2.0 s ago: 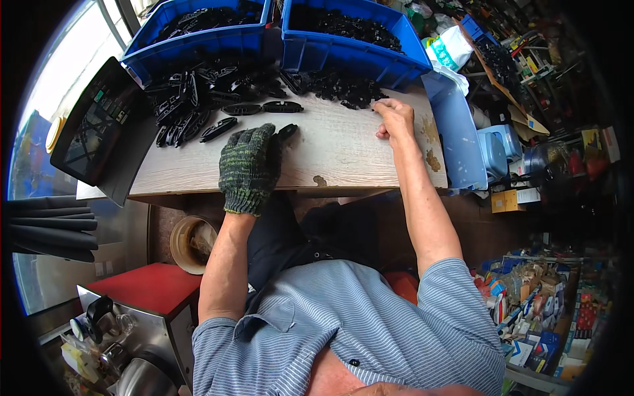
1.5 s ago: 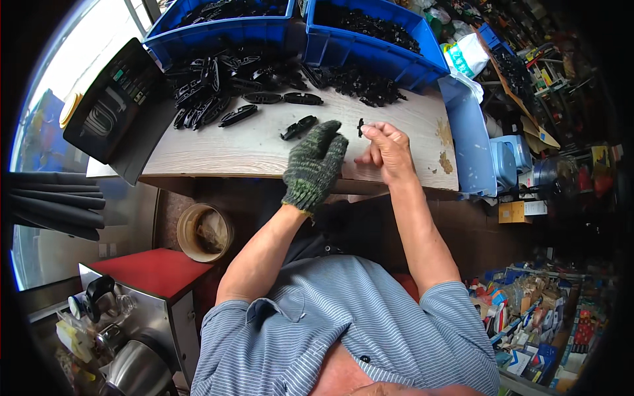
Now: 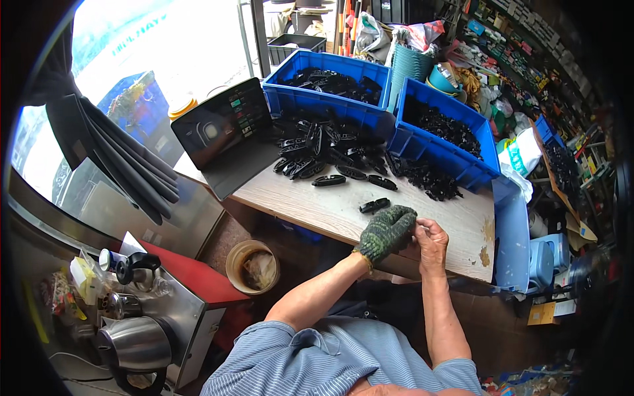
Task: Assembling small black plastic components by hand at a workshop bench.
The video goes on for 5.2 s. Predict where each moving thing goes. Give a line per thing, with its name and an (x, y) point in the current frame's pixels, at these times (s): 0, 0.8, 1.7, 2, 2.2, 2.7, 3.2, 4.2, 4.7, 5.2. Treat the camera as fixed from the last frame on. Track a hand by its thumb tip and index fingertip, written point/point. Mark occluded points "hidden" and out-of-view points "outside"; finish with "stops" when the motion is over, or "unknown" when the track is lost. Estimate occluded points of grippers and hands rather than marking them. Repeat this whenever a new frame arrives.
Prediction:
black oblong plastic housing: (374, 206) (410, 224) hidden hidden hidden hidden (444, 217) hidden hidden hidden
black oblong plastic housing: (382, 182) (382, 182) (382, 182) (382, 182) (382, 182) (382, 182) (391, 187) (395, 201) (394, 202) (385, 201)
left hand: (413, 220)/(413, 219) (399, 231)/(403, 217) (411, 221)/(409, 225) (410, 221)/(408, 225) (411, 221)/(408, 223) (406, 221)/(404, 222) (380, 192)/(384, 177) (385, 206)/(394, 198) (386, 212)/(386, 202) (401, 221)/(405, 211)
right hand: (416, 224)/(416, 218) (428, 226)/(424, 224) (417, 224)/(418, 223) (417, 224)/(418, 224) (417, 224)/(417, 223) (412, 221)/(416, 236) (455, 218)/(449, 225) (432, 197)/(433, 198) (427, 197)/(428, 197) (437, 207)/(435, 211)

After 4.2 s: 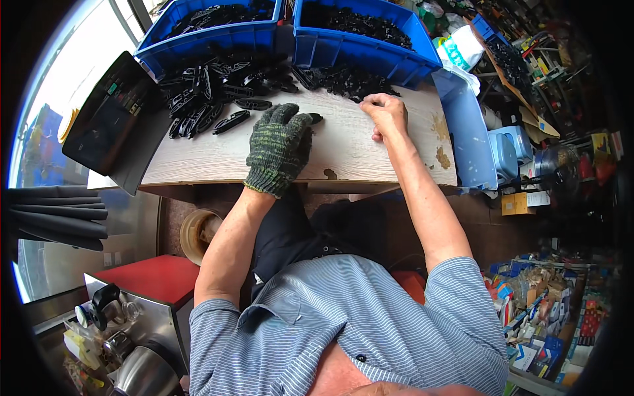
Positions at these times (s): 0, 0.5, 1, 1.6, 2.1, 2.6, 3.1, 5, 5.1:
black oblong plastic housing: (311, 119) (312, 120) (301, 123) (301, 123) (326, 126) (350, 131) (357, 135) hidden hidden
black oblong plastic housing: (232, 122) (232, 122) (232, 122) (232, 122) (232, 122) (232, 122) (232, 122) (274, 120) (281, 120)
small black plastic clip: hidden hidden (369, 123) (360, 123) (356, 130) (365, 125) hidden hidden hidden
left hand: (305, 127)/(313, 115) (309, 134)/(305, 123) (331, 139)/(332, 126) (353, 121)/(353, 116) (328, 129)/(325, 114) (341, 138)/(339, 123) (360, 139)/(358, 132) (284, 138)/(277, 125) (287, 137)/(284, 124)
right hand: (363, 103)/(365, 103) (357, 104)/(359, 103) (372, 112)/(371, 118) (372, 118)/(365, 124) (366, 129)/(365, 129) (374, 125)/(371, 124) (367, 131)/(366, 128) (383, 130)/(385, 129) (381, 131)/(383, 128)

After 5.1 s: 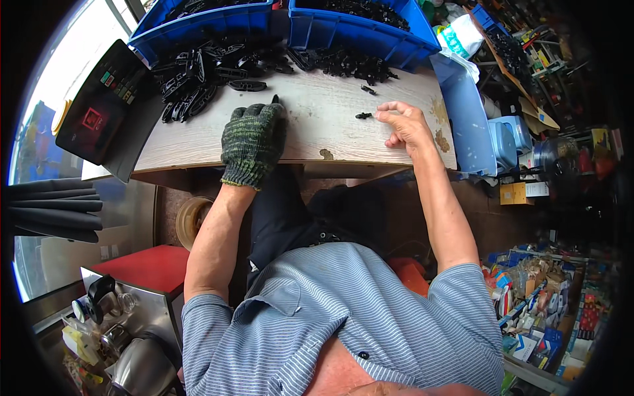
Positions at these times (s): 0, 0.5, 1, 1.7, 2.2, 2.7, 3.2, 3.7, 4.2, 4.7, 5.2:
black oblong plastic housing: (274, 102) (283, 106) (275, 111) (275, 111) (294, 108) (351, 122) (353, 120) hidden hidden hidden hidden
black oblong plastic housing: (248, 85) (248, 85) (248, 85) (248, 85) (248, 85) (248, 85) (248, 85) (248, 85) (253, 86) (294, 89) (287, 94)
left hand: (280, 118)/(277, 106) (282, 105)/(271, 96) (359, 119)/(361, 99) (363, 113)/(359, 106) (291, 117)/(285, 106) (350, 129)/(350, 116) (349, 113)/(346, 116) (345, 117)/(343, 115) (256, 96)/(252, 76) (294, 95)/(291, 81) (318, 108)/(314, 94)
right hand: (377, 112)/(380, 110) (375, 111)/(377, 116) (384, 111)/(380, 117) (375, 114)/(374, 113) (382, 110)/(379, 112) (362, 116)/(363, 114) (359, 113)/(359, 112) (353, 114)/(363, 131) (433, 100)/(426, 113) (380, 89)/(382, 93) (367, 95)/(373, 97)

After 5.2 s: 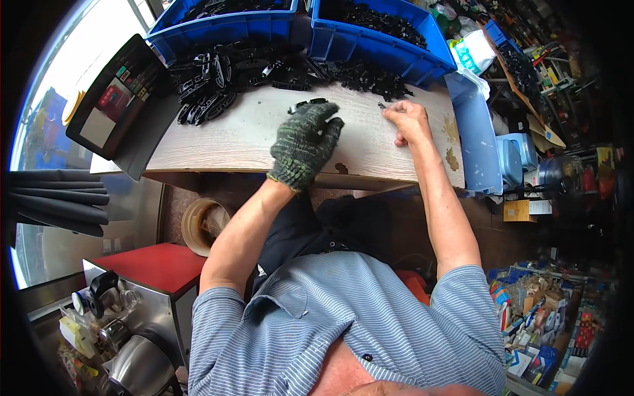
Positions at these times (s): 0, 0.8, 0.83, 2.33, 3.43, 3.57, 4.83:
black oblong plastic housing: (309, 104) (309, 104) (309, 104) (362, 131) (441, 121) (455, 119) hidden
black oblong plastic housing: (291, 85) (291, 85) (291, 85) (291, 85) (299, 96) (299, 98) (305, 111)
small black plastic clip: (382, 106) (355, 126) (356, 126) hidden hidden hidden hidden
left hand: (337, 121)/(334, 107) (351, 122)/(352, 118) (351, 123)/(352, 119) (359, 125)/(356, 126) (302, 104)/(296, 92) (304, 117)/(293, 107) (347, 133)/(347, 117)
right hand: (383, 110)/(389, 113) (357, 133)/(360, 128) (357, 133)/(360, 128) (370, 127)/(368, 125) (448, 119)/(441, 130) (448, 117)/(444, 125) (407, 110)/(405, 116)

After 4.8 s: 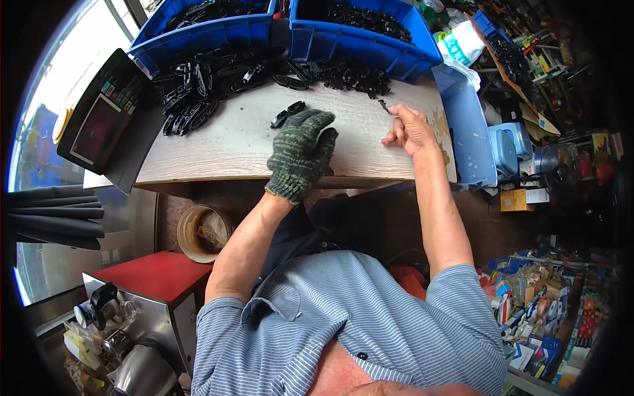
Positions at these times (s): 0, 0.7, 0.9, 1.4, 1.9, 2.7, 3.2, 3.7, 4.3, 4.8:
black oblong plastic housing: (288, 114) (288, 114) (288, 114) (318, 115) (352, 130) hidden hidden (412, 113) hidden hidden
black oblong plastic housing: (290, 82) (290, 82) (290, 82) (290, 82) (290, 82) (290, 82) (290, 82) (297, 82) (304, 96) (311, 102)
small black plastic clip: (383, 105) (365, 120) (362, 124) (365, 121) hidden hidden hidden hidden hidden hidden
left hand: (331, 134)/(331, 117) (361, 118)/(360, 116) (358, 126)/(356, 119) (308, 124)/(307, 113) (349, 138)/(350, 126) (352, 126)/(347, 127) (348, 128)/(346, 126) (288, 91)/(291, 74) (299, 111)/(305, 97) (306, 111)/(299, 106)
right hand: (394, 106)/(392, 112) (374, 120)/(369, 119) (369, 126)/(368, 122) (374, 121)/(371, 120) (364, 125)/(361, 122) (360, 121)/(359, 127) (356, 126)/(364, 141) (426, 112)/(418, 125) (397, 93)/(397, 96) (389, 91)/(390, 93)

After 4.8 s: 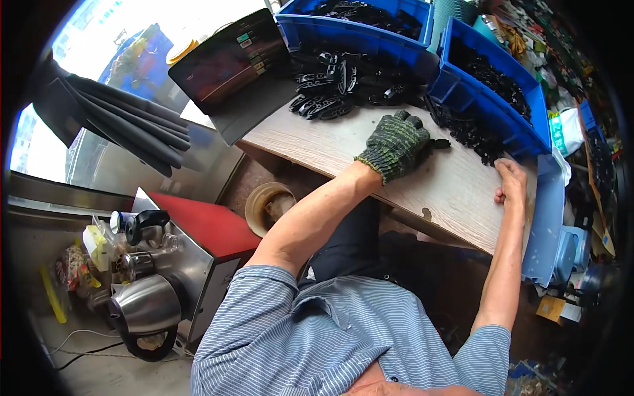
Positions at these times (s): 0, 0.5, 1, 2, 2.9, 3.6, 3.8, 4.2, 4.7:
black oblong plastic housing: (436, 145) (438, 145) (439, 145) (435, 142) hidden (466, 187) (465, 189) hidden hidden
small black plastic clip: hidden hidden (505, 169) (461, 180) (468, 178) (471, 185) hidden hidden hidden
left hand: (427, 150)/(422, 142) (429, 150)/(422, 141) (434, 151)/(423, 141) (456, 171)/(458, 172) (442, 168)/(437, 154) (460, 194)/(463, 185) (463, 194)/(465, 182) (469, 181)/(462, 182) (464, 185)/(459, 183)
right hand: (498, 160)/(497, 162) (498, 163)/(498, 166) (509, 174)/(507, 177) (460, 188)/(462, 181) (476, 184)/(474, 182) (476, 189)/(473, 186) (472, 188)/(472, 186) (473, 184)/(470, 183) (473, 183)/(472, 201)

